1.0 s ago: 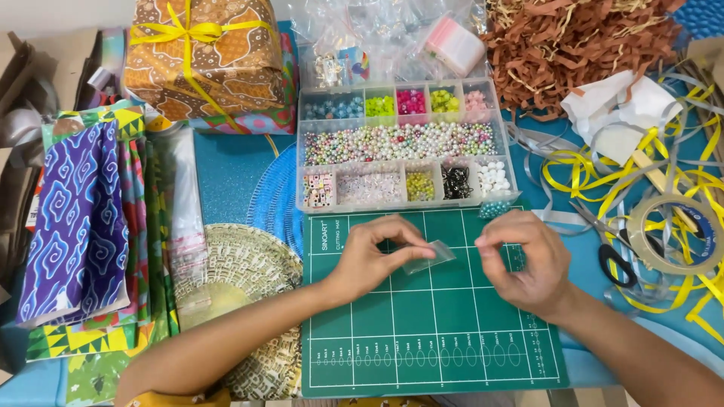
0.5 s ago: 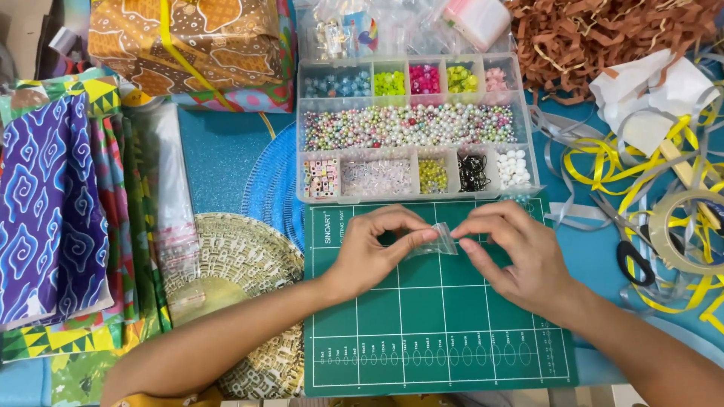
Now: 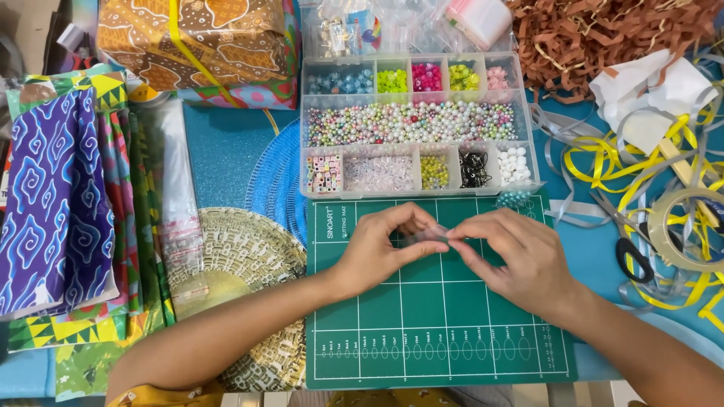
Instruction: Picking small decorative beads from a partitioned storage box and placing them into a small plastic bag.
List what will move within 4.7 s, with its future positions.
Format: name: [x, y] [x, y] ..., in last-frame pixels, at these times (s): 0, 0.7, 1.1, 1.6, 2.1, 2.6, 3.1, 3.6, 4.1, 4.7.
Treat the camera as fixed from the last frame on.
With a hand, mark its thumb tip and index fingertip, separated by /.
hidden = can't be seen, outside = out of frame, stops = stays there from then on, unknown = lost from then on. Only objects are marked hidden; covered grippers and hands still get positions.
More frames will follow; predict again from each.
small clear plastic zip bag: [430, 236] [428, 258] [425, 247] [433, 273] [437, 261] [444, 260] stops
left hand: [448, 250]/[441, 231] [446, 248]/[441, 246] [447, 254]/[448, 243] [444, 251]/[459, 254] [441, 244]/[458, 243] [440, 250]/[467, 239] stops
right hand: [457, 242]/[451, 235] [454, 248]/[449, 238] [451, 250]/[445, 244] [453, 257]/[450, 252] [453, 252]/[448, 249] [471, 166]/[462, 154] [430, 62]/[415, 70] [421, 78]/[425, 96] [422, 84]/[425, 92] [411, 85]/[424, 94]

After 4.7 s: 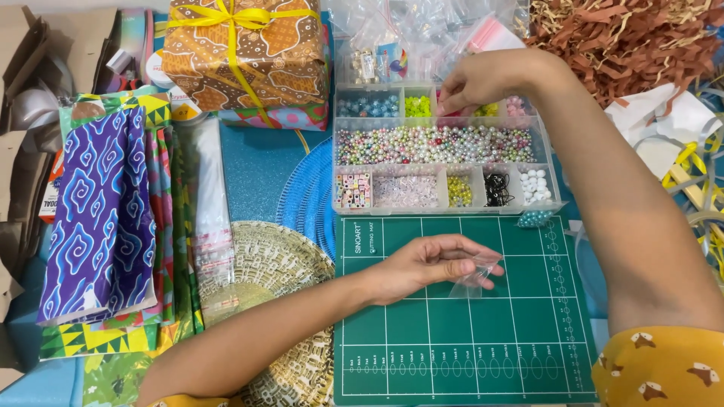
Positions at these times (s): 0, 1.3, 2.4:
small clear plastic zip bag: [475, 275] [467, 270] [448, 231]
pinch of magenta beads: hidden [486, 223] [482, 253]
left hand: [472, 267]/[497, 257] [470, 257]/[493, 250] [444, 219]/[468, 218]
right hand: [438, 112]/[448, 121] [492, 225]/[483, 207] [496, 255]/[488, 245]

